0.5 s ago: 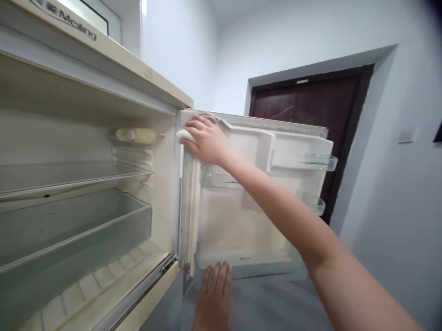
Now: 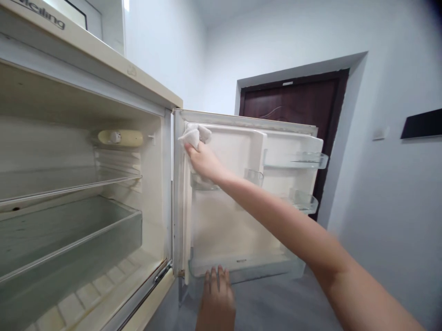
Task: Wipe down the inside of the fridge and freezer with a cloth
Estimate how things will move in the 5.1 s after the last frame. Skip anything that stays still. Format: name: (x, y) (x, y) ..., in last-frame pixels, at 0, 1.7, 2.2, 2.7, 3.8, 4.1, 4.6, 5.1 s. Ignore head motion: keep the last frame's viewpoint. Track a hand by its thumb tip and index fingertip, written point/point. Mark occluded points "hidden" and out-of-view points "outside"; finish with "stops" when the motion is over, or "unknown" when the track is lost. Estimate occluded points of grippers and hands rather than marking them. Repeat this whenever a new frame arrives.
white cleaning cloth: (196, 137) (220, 162) (232, 140) (232, 164) (215, 169) (240, 164) (201, 168) (246, 176)
left hand: (231, 287)/(226, 271) (222, 287)/(229, 271) (222, 287)/(229, 271) (222, 286)/(229, 269) (214, 283)/(229, 268) (216, 282)/(230, 267) (217, 282)/(229, 268) (222, 281)/(231, 267)
right hand: (185, 142)/(184, 141) (238, 165)/(230, 168) (245, 153)/(230, 148) (239, 169)/(240, 171) (224, 171)/(228, 177) (247, 160)/(251, 165) (199, 188)/(188, 169) (255, 189)/(246, 172)

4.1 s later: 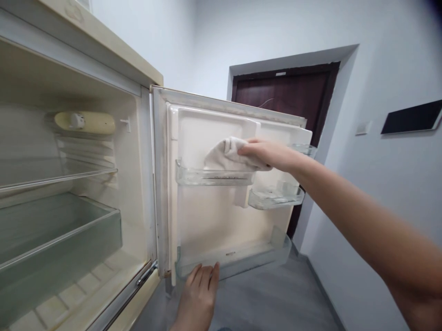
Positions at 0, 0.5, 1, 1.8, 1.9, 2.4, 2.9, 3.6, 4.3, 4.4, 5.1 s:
white cleaning cloth: (231, 155) (184, 160) (237, 169) (196, 216) (203, 226) (209, 194) (196, 204) (240, 156) (269, 124) (269, 125) (267, 144)
left hand: (204, 283)/(218, 266) (205, 283)/(218, 267) (210, 282)/(220, 266) (206, 281)/(215, 270) (207, 281)/(216, 270) (209, 281)/(218, 271) (209, 282)/(218, 274) (213, 283)/(220, 269) (210, 282)/(219, 270) stops
right hand: (239, 150)/(244, 156) (181, 183)/(168, 161) (247, 184)/(238, 164) (205, 219)/(192, 214) (223, 212)/(212, 210) (221, 188)/(227, 183) (210, 189)/(212, 186) unknown

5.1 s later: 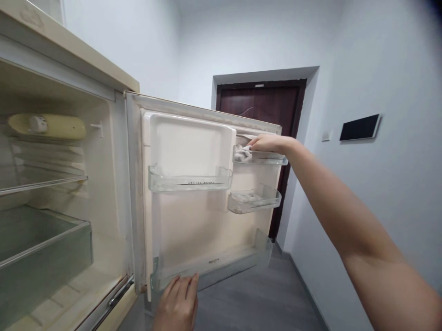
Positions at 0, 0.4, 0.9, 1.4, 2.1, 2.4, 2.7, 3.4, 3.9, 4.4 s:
white cleaning cloth: (243, 150) (247, 149) (306, 121) (290, 154) (263, 152) (242, 155) (248, 165) (278, 171) (254, 171) (238, 182)
right hand: (250, 151)/(245, 154) (256, 156)/(254, 158) (319, 120)/(311, 119) (288, 153)/(278, 155) (252, 167)/(255, 147) (240, 176)/(231, 166) (250, 176)/(243, 175) (282, 179)/(273, 178) (258, 173)/(251, 174) (241, 186)/(234, 189)

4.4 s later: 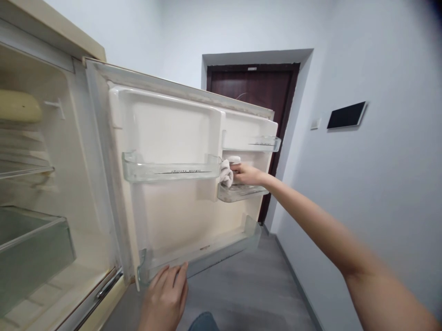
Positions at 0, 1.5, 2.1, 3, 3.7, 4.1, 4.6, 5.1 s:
white cleaning cloth: (228, 171) (236, 180) (248, 180) (269, 162) (228, 178) (246, 173) (312, 177) (275, 200)
left hand: (182, 277)/(188, 265) (176, 279)/(188, 266) (171, 281)/(186, 268) (174, 278)/(187, 265) (175, 276)/(188, 264) stops
right hand: (231, 175)/(224, 178) (239, 182)/(243, 189) (258, 176)/(263, 183) (264, 169)/(257, 164) (222, 162)/(218, 159) (256, 166)/(253, 166) (291, 190)/(296, 181) (256, 199)/(269, 190)

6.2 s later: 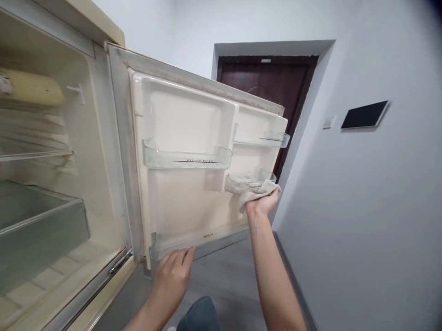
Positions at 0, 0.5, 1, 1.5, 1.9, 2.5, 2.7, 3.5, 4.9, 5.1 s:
white cleaning cloth: (254, 191) (226, 200) (186, 183) (164, 221) (166, 181) (184, 182) (182, 190) (177, 214) (190, 189) (171, 196)
left hand: (184, 258)/(193, 248) (182, 260)/(194, 248) (181, 264)/(192, 261) unknown
right hand: (278, 185)/(267, 174) (249, 188)/(232, 177) (171, 195)/(169, 183) (148, 239)/(147, 230) (153, 199)/(157, 186) (185, 199)/(178, 189) (183, 210)/(176, 199) (189, 220)/(178, 215) (176, 206)/(182, 196) (166, 216)/(164, 204)

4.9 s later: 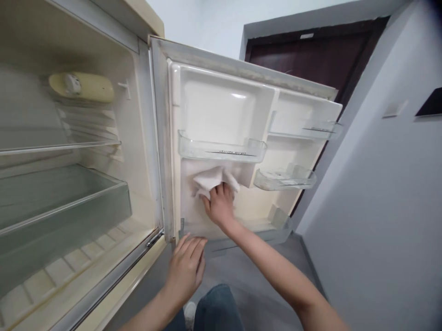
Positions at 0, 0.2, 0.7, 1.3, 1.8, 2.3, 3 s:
white cleaning cloth: (215, 180) (198, 185) (205, 210) (237, 197) (258, 194) (273, 194) (270, 200)
right hand: (202, 195)/(207, 187) (193, 204)/(191, 192) (216, 214)/(211, 213) (244, 207)/(236, 206) (263, 195)/(262, 195) (278, 200)/(272, 191) (273, 208)/(273, 205)

